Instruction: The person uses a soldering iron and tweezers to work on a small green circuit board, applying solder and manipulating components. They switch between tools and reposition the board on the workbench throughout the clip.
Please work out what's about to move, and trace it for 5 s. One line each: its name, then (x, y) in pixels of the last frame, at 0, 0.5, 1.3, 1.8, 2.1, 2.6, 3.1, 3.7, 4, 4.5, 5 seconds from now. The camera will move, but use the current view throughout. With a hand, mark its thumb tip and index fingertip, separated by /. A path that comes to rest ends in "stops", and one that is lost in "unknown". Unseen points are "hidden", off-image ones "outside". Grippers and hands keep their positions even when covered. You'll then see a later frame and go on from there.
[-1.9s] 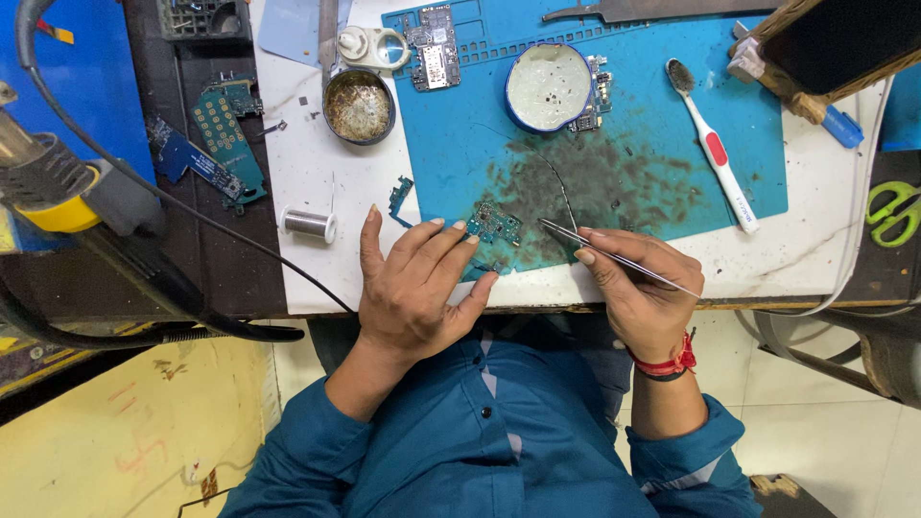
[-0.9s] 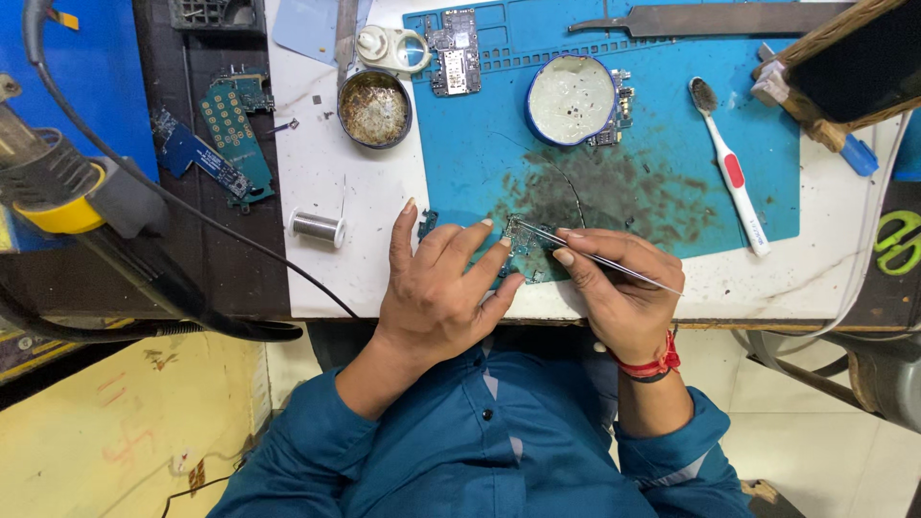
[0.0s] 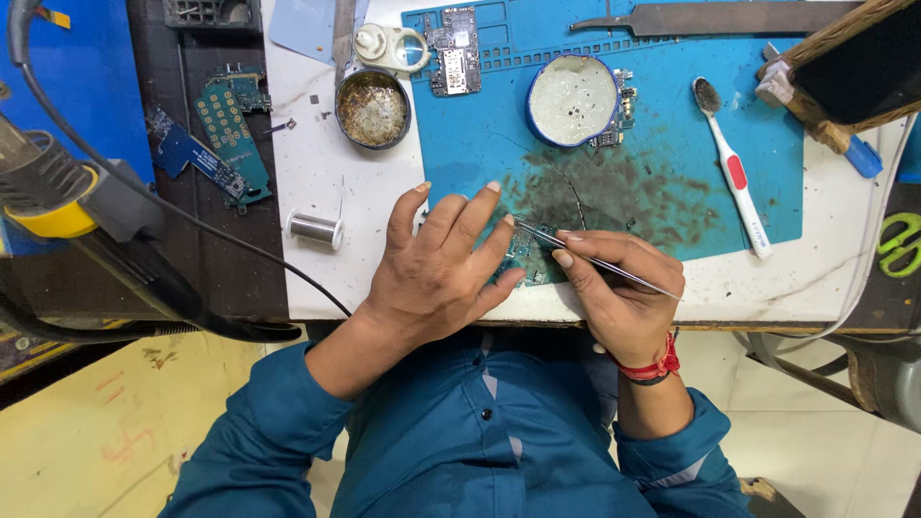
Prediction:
left hand: (518, 272)/(505, 221) (517, 272)/(504, 224) (495, 290)/(472, 232) (492, 280)/(467, 225) (496, 282)/(473, 232) stops

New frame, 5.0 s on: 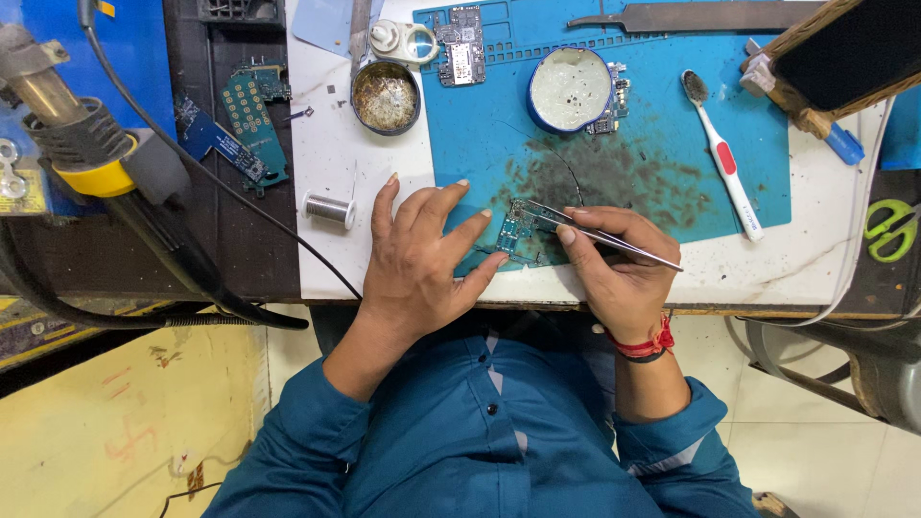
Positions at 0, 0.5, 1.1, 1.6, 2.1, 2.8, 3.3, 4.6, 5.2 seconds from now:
metal tweezers: (603, 236) (601, 236) (600, 237) (600, 237) (609, 241) (616, 243) (607, 245) (572, 271) (580, 275)
small green circuit board with thin arm: (518, 230) (518, 229) (517, 230) (519, 231) (489, 218) (497, 224) (499, 206) (502, 195) (500, 198)
left hand: (500, 262)/(484, 216) (501, 261)/(483, 217) (501, 262)/(484, 219) (501, 265)/(483, 220) (494, 270)/(476, 270) (479, 243)/(475, 184) (509, 243)/(471, 183) (495, 274)/(488, 243) (496, 280)/(483, 241)
right hand: (566, 230)/(577, 214) (567, 228)/(576, 211) (566, 229)/(575, 211) (565, 231)/(576, 212) (574, 238)/(591, 218) (582, 242)/(598, 223) (573, 244)/(590, 225) (533, 267)/(543, 251) (544, 265)/(556, 255)

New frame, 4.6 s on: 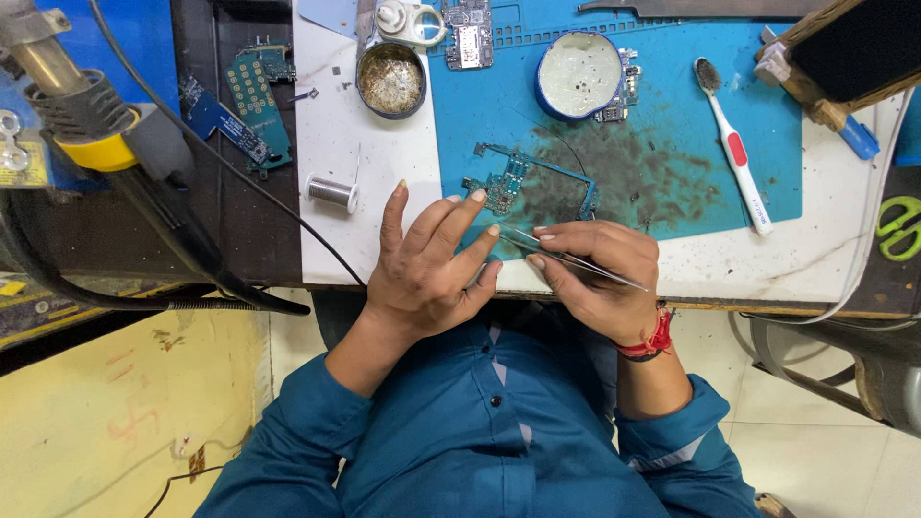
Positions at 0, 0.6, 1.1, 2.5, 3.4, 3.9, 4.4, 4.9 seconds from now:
metal tweezers: (576, 260) (584, 264) (559, 294) (582, 234) (579, 229) (581, 231) (584, 233) (591, 230)
left hand: (498, 263)/(492, 232) (499, 269)/(486, 230) (493, 262)/(483, 233) (485, 230)/(484, 201) (485, 228)/(483, 199) (481, 216)/(488, 197) stops
right hand: (537, 256)/(547, 240) (548, 254)/(560, 244) (530, 271)/(540, 269) (550, 233)/(555, 218) (548, 227)/(554, 216) (548, 226)/(553, 217) (549, 228)/(554, 217) (553, 225)/(565, 213)

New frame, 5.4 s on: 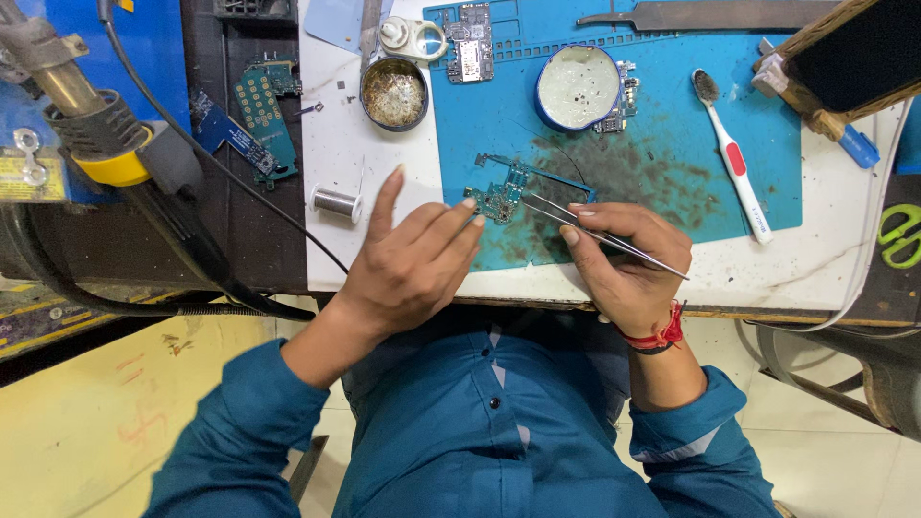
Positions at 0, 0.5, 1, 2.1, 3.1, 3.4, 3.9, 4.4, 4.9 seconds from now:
metal tweezers: (604, 237) (605, 232) (606, 245) hidden (615, 242) (614, 263) (593, 272) stops
black hot-air soldering gun with yellow collar: (118, 170) (118, 170) (57, 136) (389, 345) (432, 112) (422, 99) (430, 99) (443, 110) (444, 111)
left hand: (467, 245)/(474, 221) (227, 276)/(180, 269) (201, 272)/(157, 247) (346, 412)/(336, 347) (452, 31)/(433, 79) (437, 24)/(425, 77) (467, 58)/(450, 102) (490, 81)/(465, 120) (496, 88)/(471, 113)
right hand: (569, 229)/(583, 218) (571, 225)/(583, 208) (577, 234)/(579, 223) (449, 371)/(463, 380) (595, 245)/(607, 210) (590, 254)/(604, 223) (569, 258)/(580, 239) (566, 256)/(573, 244) (564, 255)/(571, 242)

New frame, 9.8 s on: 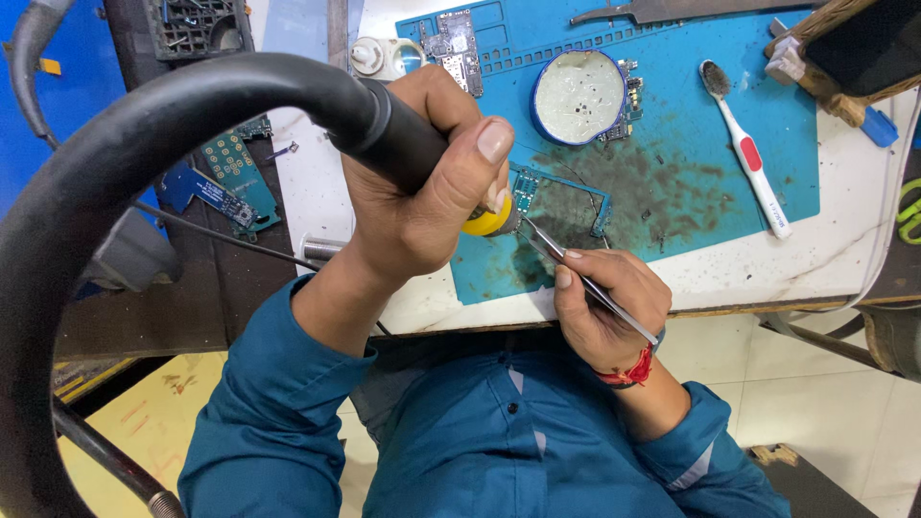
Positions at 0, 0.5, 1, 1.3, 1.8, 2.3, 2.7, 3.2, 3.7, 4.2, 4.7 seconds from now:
black hot-air soldering gun with yellow collar: (439, 173) (441, 173) (442, 174) (441, 173) (441, 173) (441, 174) (441, 190) (445, 192) (454, 196) (440, 189) (441, 189)
left hand: (498, 134)/(468, 171) (501, 136)/(471, 172) (501, 138)/(472, 170) (501, 138)/(471, 174) (499, 135)/(470, 168) (501, 141)/(476, 174) (506, 155)/(497, 179) (514, 159)/(501, 191) (521, 164)/(502, 202) (508, 158)/(490, 196) (508, 158)/(489, 200)

